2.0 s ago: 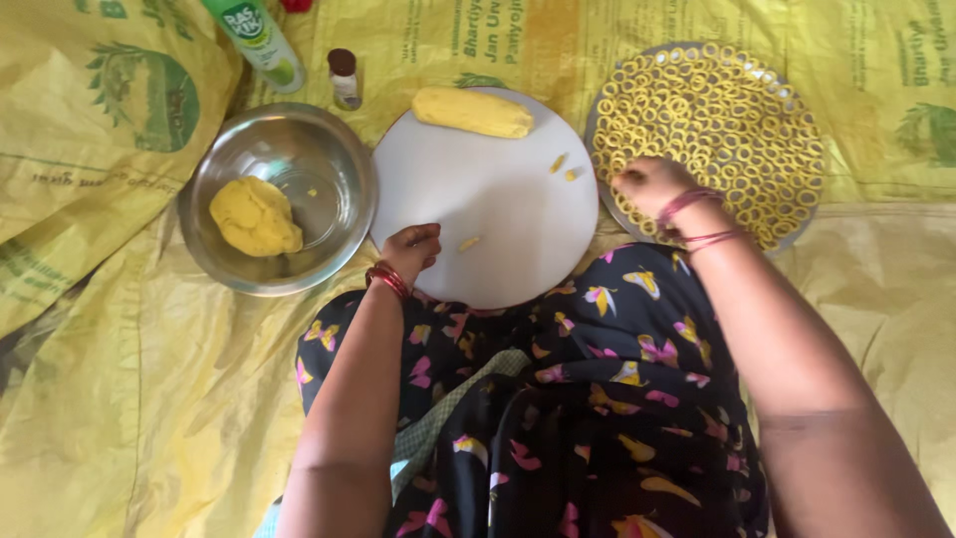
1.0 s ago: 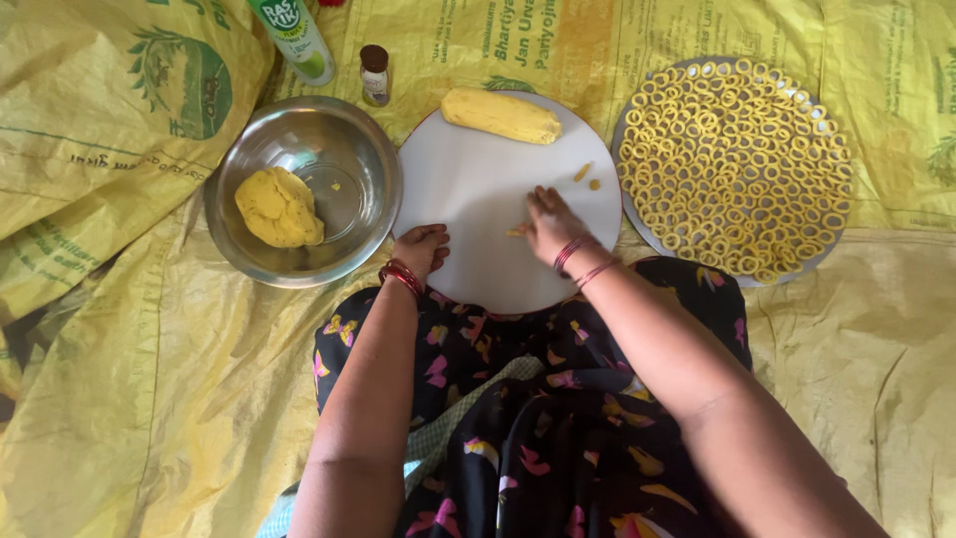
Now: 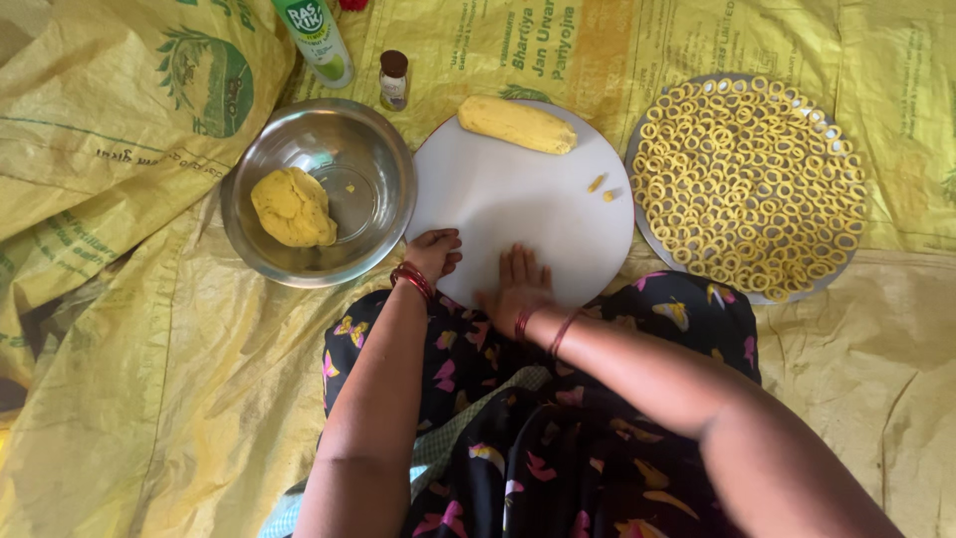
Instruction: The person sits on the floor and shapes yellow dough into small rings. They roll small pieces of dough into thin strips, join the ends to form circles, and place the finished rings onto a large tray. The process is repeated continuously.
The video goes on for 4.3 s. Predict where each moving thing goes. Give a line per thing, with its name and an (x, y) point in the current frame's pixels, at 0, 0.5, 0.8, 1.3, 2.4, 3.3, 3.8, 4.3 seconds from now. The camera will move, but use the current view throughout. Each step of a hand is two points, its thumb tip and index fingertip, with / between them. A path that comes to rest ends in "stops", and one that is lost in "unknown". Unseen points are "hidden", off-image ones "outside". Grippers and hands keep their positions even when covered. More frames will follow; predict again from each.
small yellow dough piece (strip/ring): hidden hidden hidden hidden (531, 243) (521, 246) (550, 228) (521, 249)
right hand: (479, 293)/(509, 249) (473, 303)/(497, 256) (498, 255)/(520, 208) (531, 253)/(544, 213) (518, 284)/(543, 234) (507, 301)/(519, 249) (547, 271)/(567, 220) (507, 325)/(512, 275)

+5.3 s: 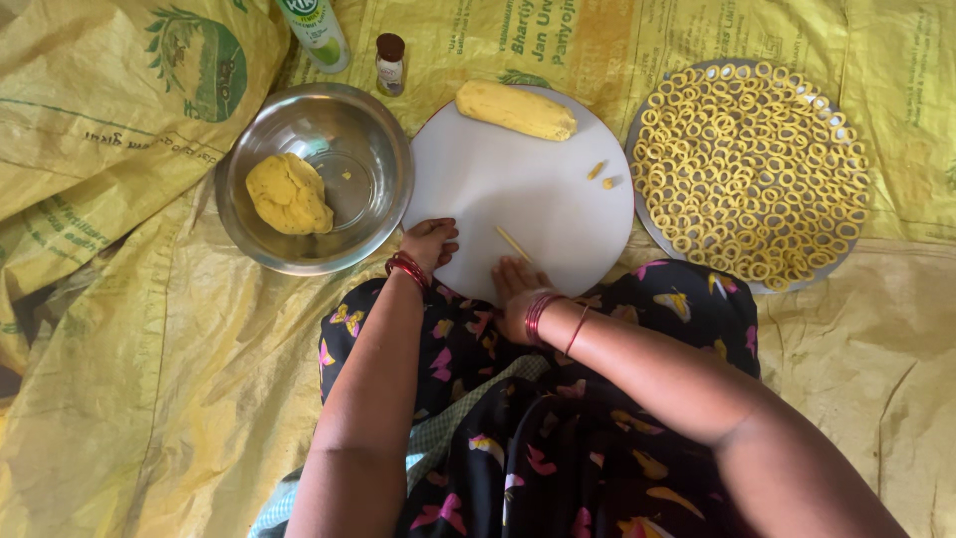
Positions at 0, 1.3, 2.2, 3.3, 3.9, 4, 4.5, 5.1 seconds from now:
small yellow dough piece (strip/ring): (514, 244) hidden hidden (489, 238) (524, 224) (530, 222) (523, 228) (512, 235)
right hand: (491, 316)/(497, 265) (506, 251)/(523, 203) (488, 265)/(499, 214) (482, 303)/(485, 245) unknown

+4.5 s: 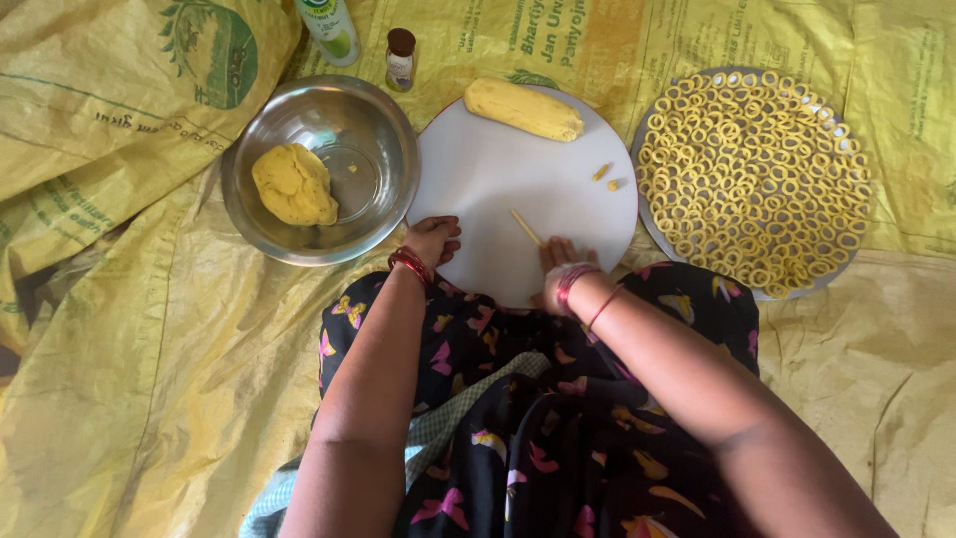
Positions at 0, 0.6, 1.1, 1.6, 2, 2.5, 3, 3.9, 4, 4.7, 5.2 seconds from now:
small yellow dough piece (strip/ring): (526, 227) (515, 233) (550, 224) (514, 231) (549, 218) (533, 230) (518, 242) (498, 250) (498, 245) (484, 228) (490, 231)
left hand: (455, 224)/(457, 220) (454, 224)/(457, 220) (456, 223)/(457, 221) (454, 222)/(458, 219) (456, 222)/(458, 220) (454, 222)/(457, 219) (458, 224)/(461, 218) (488, 267)/(498, 268) (489, 266)/(496, 267) (483, 238)/(484, 232) (488, 243)/(487, 231)
right hand: (529, 297)/(542, 241) (497, 299)/(514, 244) (544, 265)/(569, 212) (489, 288)/(506, 234) (531, 252)/(560, 204) (490, 280)/(497, 225) (528, 270)/(547, 261) (514, 228)/(512, 227) (515, 230)/(512, 226) (499, 246)/(505, 237) (498, 242)/(505, 232)

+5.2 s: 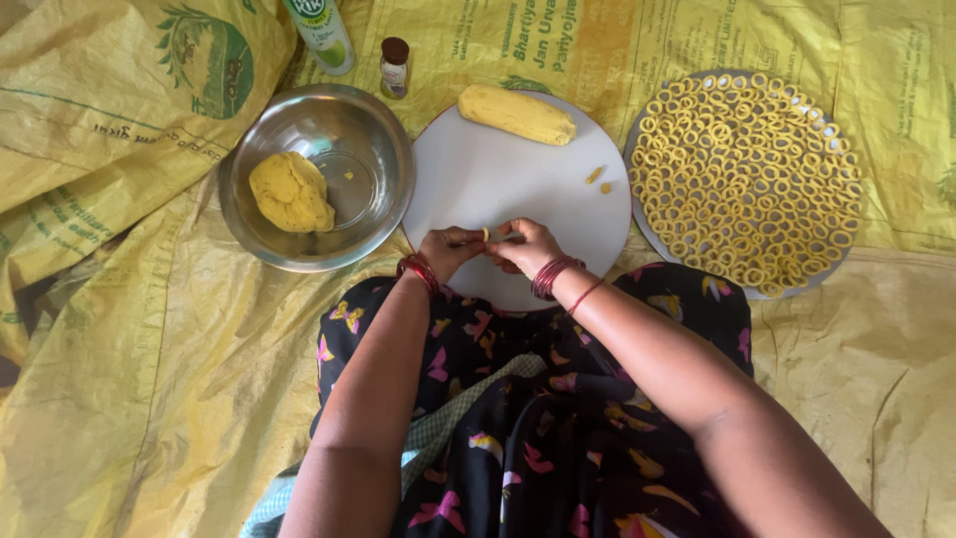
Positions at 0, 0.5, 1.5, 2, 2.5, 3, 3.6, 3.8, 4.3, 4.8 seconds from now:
small yellow dough piece (strip/ring): (485, 235) (484, 238) (467, 228) (466, 227) (468, 226) (471, 226) (478, 228) (476, 230) (471, 237) (466, 241)
left hand: (483, 247)/(482, 236) (480, 245)/(482, 239) (461, 234)/(469, 231) (449, 217)/(469, 222) (456, 228)/(472, 225) (462, 230)/(473, 226) (464, 232)/(475, 226) (465, 234)/(481, 228) (456, 226)/(478, 229) (453, 229)/(481, 233)
right hand: (493, 246)/(500, 236) (513, 239)/(508, 232) (520, 244)/(513, 238) (519, 246)/(512, 239) (518, 247)/(511, 240) (523, 258)/(524, 231) (522, 266)/(521, 230) stops

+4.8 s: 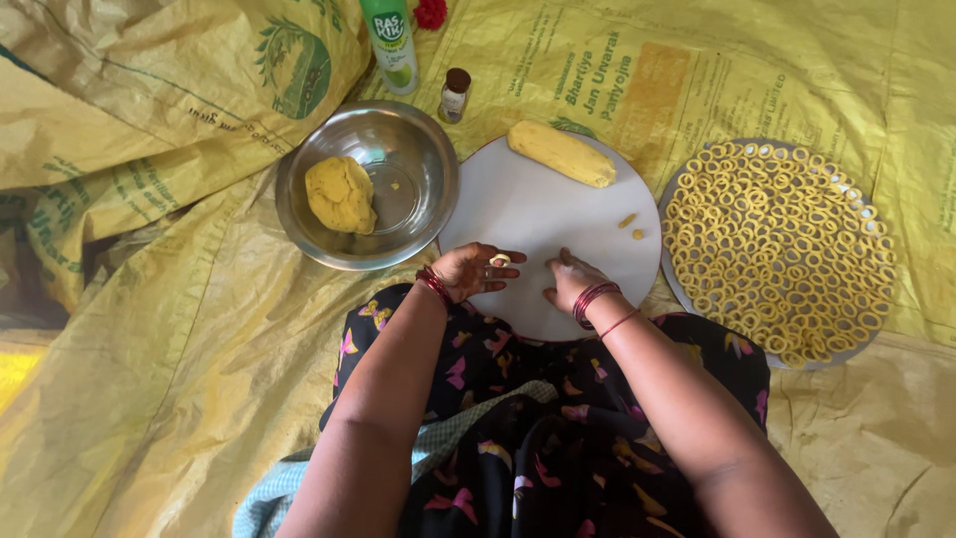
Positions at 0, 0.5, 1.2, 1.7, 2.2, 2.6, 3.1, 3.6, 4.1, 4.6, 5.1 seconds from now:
small yellow dough piece (strip/ring): (499, 260) (498, 259) (503, 253) (505, 253) (497, 254) (509, 259) (522, 275) (626, 221) (746, 240) hidden hidden
left hand: (489, 246)/(513, 255) (491, 241)/(516, 253) (494, 244)/(512, 248) (495, 244)/(513, 247) (488, 233)/(496, 254) (502, 247)/(512, 250) (519, 263)/(517, 258) (473, 230)/(482, 241) (471, 233)/(484, 244) (490, 241)/(486, 235) (494, 247)/(490, 239)
right hand: (546, 295)/(550, 261) (547, 295)/(549, 262) (547, 297)/(549, 261) (548, 296)/(551, 260) (548, 294)/(552, 258) (541, 257)/(538, 251) (548, 237)/(525, 256) (634, 219)/(644, 202) (771, 220)/(739, 234) (613, 221)/(623, 203) (588, 190)/(625, 146)

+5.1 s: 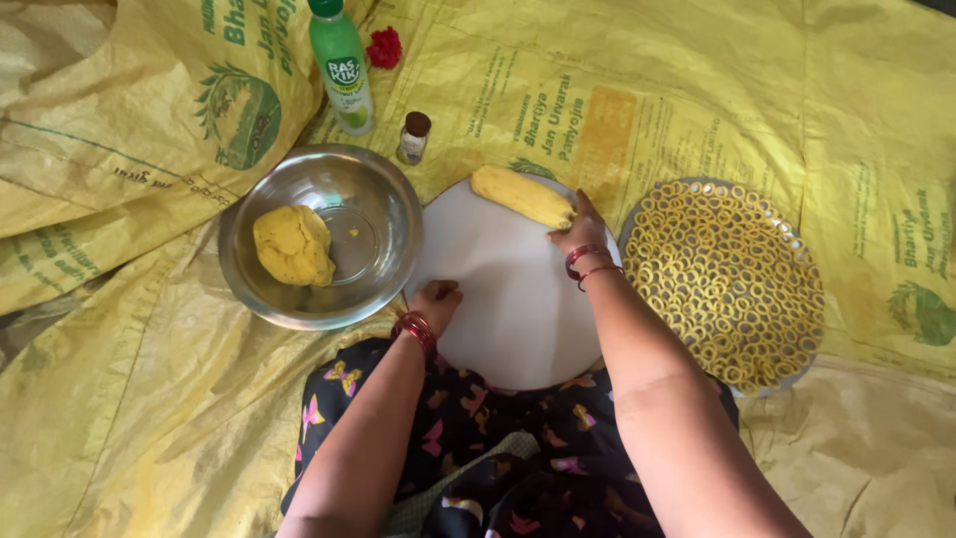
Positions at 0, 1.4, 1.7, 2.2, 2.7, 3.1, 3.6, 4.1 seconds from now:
small yellow dough lump: hidden hidden (586, 230) (516, 308) (518, 313) hidden hidden hidden
right hand: (547, 234)/(580, 192) (564, 208)/(569, 203) (606, 209)/(598, 213) (510, 315)/(515, 307) (521, 307)/(536, 275) (501, 306)/(539, 279) (479, 331)/(510, 286) (457, 351)/(487, 302)

